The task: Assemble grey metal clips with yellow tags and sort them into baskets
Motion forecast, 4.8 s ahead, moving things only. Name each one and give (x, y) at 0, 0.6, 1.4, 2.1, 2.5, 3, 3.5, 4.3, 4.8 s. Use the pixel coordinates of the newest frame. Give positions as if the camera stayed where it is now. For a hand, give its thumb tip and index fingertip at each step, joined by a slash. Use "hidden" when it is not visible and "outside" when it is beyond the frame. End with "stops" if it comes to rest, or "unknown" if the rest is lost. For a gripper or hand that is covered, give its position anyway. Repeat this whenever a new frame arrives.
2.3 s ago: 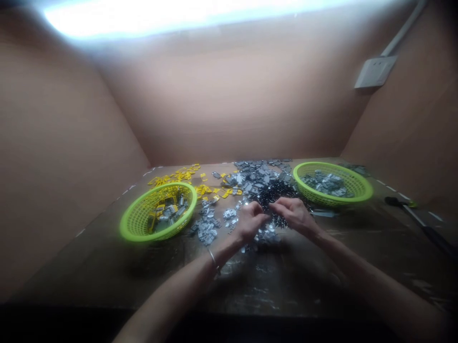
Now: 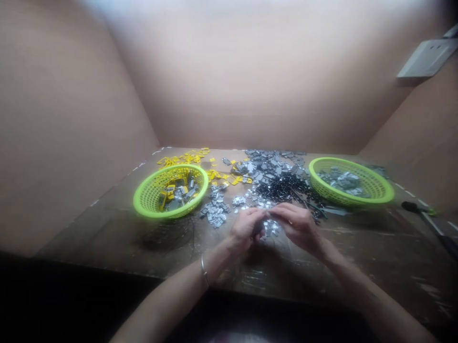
grey metal clip: (262, 222) (267, 231) (265, 229) (265, 234) (263, 231) (261, 233) (259, 222) (271, 222) (265, 230)
left hand: (267, 210)/(268, 218) (271, 238)/(274, 231) (271, 231)/(274, 223) (266, 221)/(265, 228) (267, 216)/(267, 222) (262, 215)/(263, 217) (271, 222)/(270, 204) (273, 232)/(275, 234) (273, 241)/(275, 226)
right hand: (275, 217)/(266, 215) (281, 230)/(278, 230) (276, 233)/(273, 232) (276, 232)/(272, 231) (277, 230)/(271, 225) (274, 233)/(265, 221) (282, 226)/(274, 222) (276, 216)/(275, 222) (268, 225)/(266, 226)

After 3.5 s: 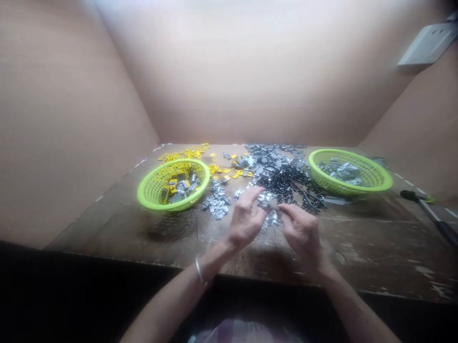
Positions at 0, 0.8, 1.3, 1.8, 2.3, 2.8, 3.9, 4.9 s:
grey metal clip: (259, 210) (271, 210) (265, 218) hidden hidden hidden (253, 214) (260, 230)
left hand: (271, 209)/(269, 193) (272, 219)/(275, 221) (273, 227)/(274, 214) (256, 219)/(256, 218) (256, 219)/(252, 212) (254, 220)/(250, 211) (259, 219)/(255, 208) (263, 219)/(267, 219)
right hand: (281, 213)/(274, 210) (276, 204)/(275, 210) (268, 214)/(266, 214) (284, 204)/(283, 207) (279, 202)/(279, 203) (272, 199)/(274, 202) (267, 223)/(265, 226) (271, 220)/(268, 226)

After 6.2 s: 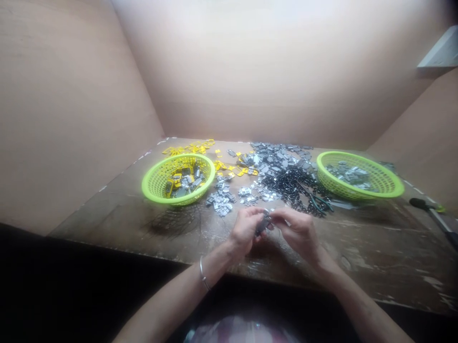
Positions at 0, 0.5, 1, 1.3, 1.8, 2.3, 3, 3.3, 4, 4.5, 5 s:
grey metal clip: (263, 223) (259, 220) (255, 216) (234, 203) (240, 206) (262, 215) (263, 220) (267, 220) (266, 222) stops
left hand: (267, 215)/(270, 215) (260, 224)/(266, 221) (259, 206)/(254, 189) (231, 194)/(231, 191) (237, 198)/(237, 196) (261, 207)/(260, 200) (263, 212)/(262, 205) (263, 212)/(262, 204) (264, 212)/(259, 204) (264, 213)/(258, 205) (264, 213)/(262, 206)
right hand: (276, 219)/(269, 221) (266, 238)/(261, 242) (262, 209)/(262, 206) (248, 190)/(245, 185) (259, 186)/(258, 187) (285, 218)/(281, 215) (275, 226)/(262, 219) (279, 220)/(269, 215) (277, 219)/(267, 219) (273, 220)/(266, 225) (270, 227)/(262, 225)

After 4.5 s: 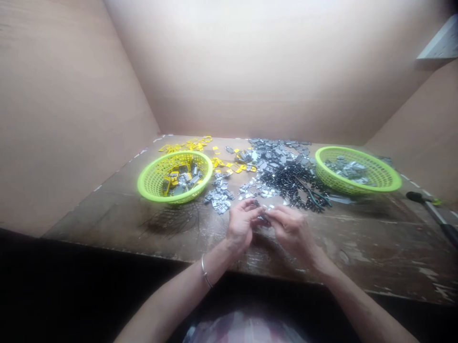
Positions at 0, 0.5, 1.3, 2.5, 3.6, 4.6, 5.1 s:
grey metal clip: (263, 219) (262, 220) (256, 211) (252, 209) (260, 210) (244, 200) (238, 201)
left hand: (263, 210)/(257, 201) (263, 210)/(261, 203) (267, 215)/(264, 212) (256, 214)/(255, 209) (264, 214)/(266, 211) (247, 196)/(246, 196) (241, 193)/(240, 193)
right hand: (272, 217)/(266, 221) (270, 224)/(262, 222) (259, 223)/(256, 221) (269, 201)/(264, 203) (272, 218)/(262, 214) (251, 196)/(247, 200) (244, 171)/(243, 173)

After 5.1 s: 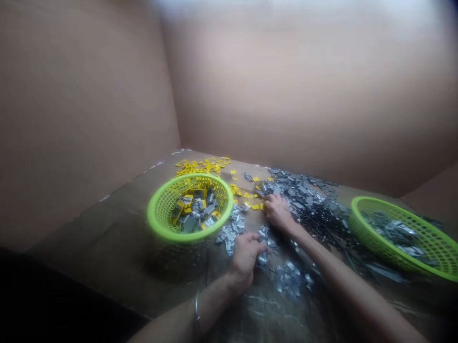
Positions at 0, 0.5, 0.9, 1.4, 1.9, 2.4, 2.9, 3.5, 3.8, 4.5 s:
grey metal clip: (263, 253) (264, 260) (263, 260) (263, 260) (283, 272) (301, 309) (307, 298) (308, 297) (311, 303) (293, 292)
yellow plastic tag: hidden (279, 211) (278, 215) (269, 202) (280, 258) (301, 282) (310, 286) (312, 286) (309, 282) (295, 275)
left hand: (268, 245)/(266, 243) (270, 248)/(269, 247) (270, 248)/(267, 247) (270, 248)/(267, 247) (290, 271)/(292, 266) (311, 301)/(313, 291) (311, 295)/(313, 285) (311, 288)/(311, 287) (313, 290)/(314, 297) (302, 281)/(296, 277)
right hand: (267, 208)/(264, 210) (278, 210)/(278, 207) (287, 208)/(283, 208) (271, 211)/(266, 206) (297, 260)/(286, 242) (317, 304)/(305, 284) (325, 307)/(308, 285) (324, 305)/(309, 283) (322, 304)/(307, 286) (326, 296)/(319, 284)

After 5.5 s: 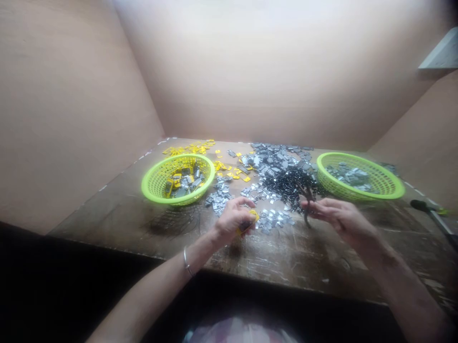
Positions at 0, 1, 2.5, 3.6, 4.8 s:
grey metal clip: (246, 224) (243, 222) (266, 219) (267, 223) (249, 218)
yellow plastic tag: (254, 215) (251, 213) (268, 214) (264, 219) (251, 216)
dark-handled pliers: (307, 206) (277, 229) (280, 212) (277, 213) (279, 233)
left hand: (256, 217)/(255, 207) (253, 218)/(255, 207) (267, 209)/(264, 195) (269, 224)/(271, 223) (260, 224)/(258, 222)
right hand: (317, 205)/(315, 211) (285, 244)/(284, 241) (275, 225)/(273, 219) (275, 225)/(271, 221) (283, 245)/(275, 242)

